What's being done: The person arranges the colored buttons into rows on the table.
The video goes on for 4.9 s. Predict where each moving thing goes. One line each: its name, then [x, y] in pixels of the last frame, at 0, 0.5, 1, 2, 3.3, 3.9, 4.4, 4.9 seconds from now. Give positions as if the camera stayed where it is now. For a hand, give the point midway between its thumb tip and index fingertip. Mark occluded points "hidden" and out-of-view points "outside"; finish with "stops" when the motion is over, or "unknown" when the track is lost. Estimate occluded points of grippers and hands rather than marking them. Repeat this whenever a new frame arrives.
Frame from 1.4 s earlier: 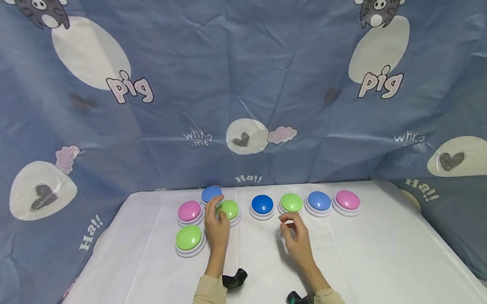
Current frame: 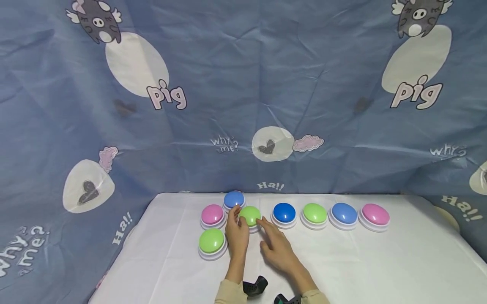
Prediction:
green button with white base: [250, 218] [253, 215] [260, 212] [282, 223] [291, 233] [292, 236] stops
left hand: [235, 211] [240, 210] [245, 210] [272, 229] [285, 236] [287, 239] unknown
right hand: [254, 231] [258, 231] [265, 228] [286, 236] [298, 240] stops

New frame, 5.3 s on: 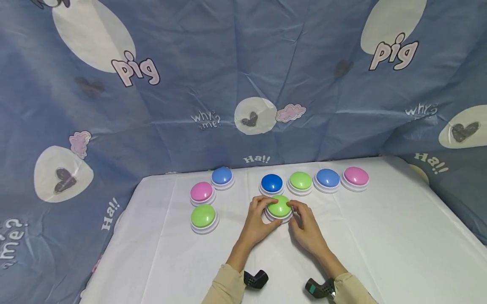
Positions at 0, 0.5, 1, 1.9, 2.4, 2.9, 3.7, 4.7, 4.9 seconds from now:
green button with white base: [204, 218] [204, 218] [204, 218] [204, 218] [203, 219] [203, 219] [216, 215] [258, 208] [266, 206]
left hand: [274, 211] [273, 208] [255, 195] [197, 204] [197, 214] [199, 218] [212, 215] [253, 209] [261, 207]
right hand: [284, 211] [285, 210] [281, 211] [244, 223] [212, 222] [207, 220] [220, 215] [263, 211] [270, 209]

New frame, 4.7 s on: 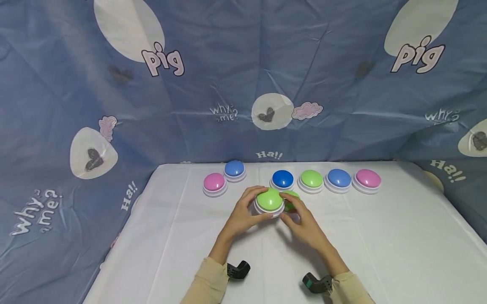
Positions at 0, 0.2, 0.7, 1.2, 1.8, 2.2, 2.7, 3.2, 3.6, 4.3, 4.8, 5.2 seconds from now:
green button with white base: [269, 202] [277, 200] [301, 196] [319, 199] [324, 204] stops
left hand: [265, 202] [273, 201] [298, 196] [316, 200] [320, 202] [318, 204] [316, 206] [318, 207] [317, 204] [256, 183] [197, 180] [196, 184]
right hand: [275, 204] [282, 203] [307, 197] [325, 196] [328, 200] [327, 201] [327, 201] [329, 201] [331, 201] [334, 192] [260, 209] [232, 203]

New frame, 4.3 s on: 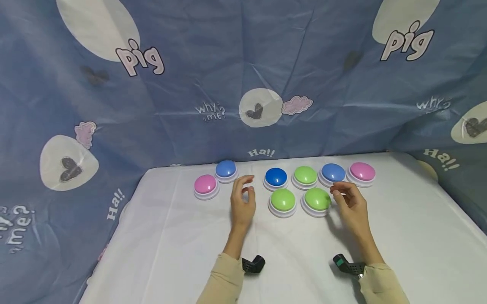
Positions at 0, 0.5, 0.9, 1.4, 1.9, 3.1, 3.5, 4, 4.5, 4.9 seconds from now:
pink button with white base: [205, 186] [205, 186] [205, 186] [205, 187] [205, 187] [205, 189] [207, 190] [212, 189] [230, 186] [245, 183]
left hand: [247, 183] [186, 184] [186, 187] [190, 187] [192, 189] [192, 185] [194, 186] [198, 184] [216, 180] [231, 177]
right hand: [328, 189] [251, 211] [223, 205] [208, 197] [210, 195] [212, 201] [213, 203] [217, 201] [235, 201] [249, 198]

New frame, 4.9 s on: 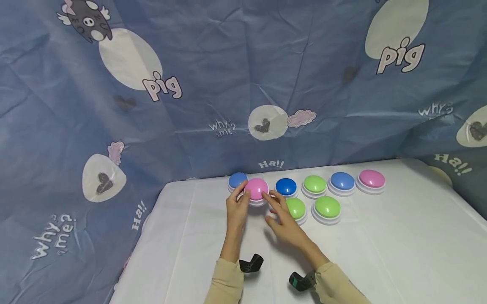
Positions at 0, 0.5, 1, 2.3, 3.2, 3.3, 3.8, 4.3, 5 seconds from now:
pink button with white base: [256, 191] [278, 183] [298, 179] [354, 187] [357, 203] stops
left hand: [242, 186] [264, 179] [284, 175] [343, 197] [352, 210] [351, 211] [353, 213] [351, 213] [290, 188]
right hand: [260, 205] [281, 197] [303, 188] [358, 183] [363, 197] [363, 197] [364, 199] [363, 200] [359, 190]

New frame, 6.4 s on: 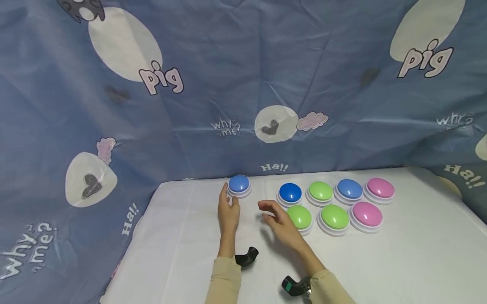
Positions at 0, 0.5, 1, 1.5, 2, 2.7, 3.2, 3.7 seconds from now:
light blue button with white base: [239, 185] [239, 185] [239, 185] [239, 188] [241, 189] [253, 185] [282, 186] [322, 192]
left hand: [225, 189] [227, 190] [230, 191] [231, 191] [232, 191] [241, 188] [272, 187] [312, 194]
right hand: [256, 210] [247, 197] [245, 189] [244, 191] [245, 192] [255, 191] [285, 189] [326, 195]

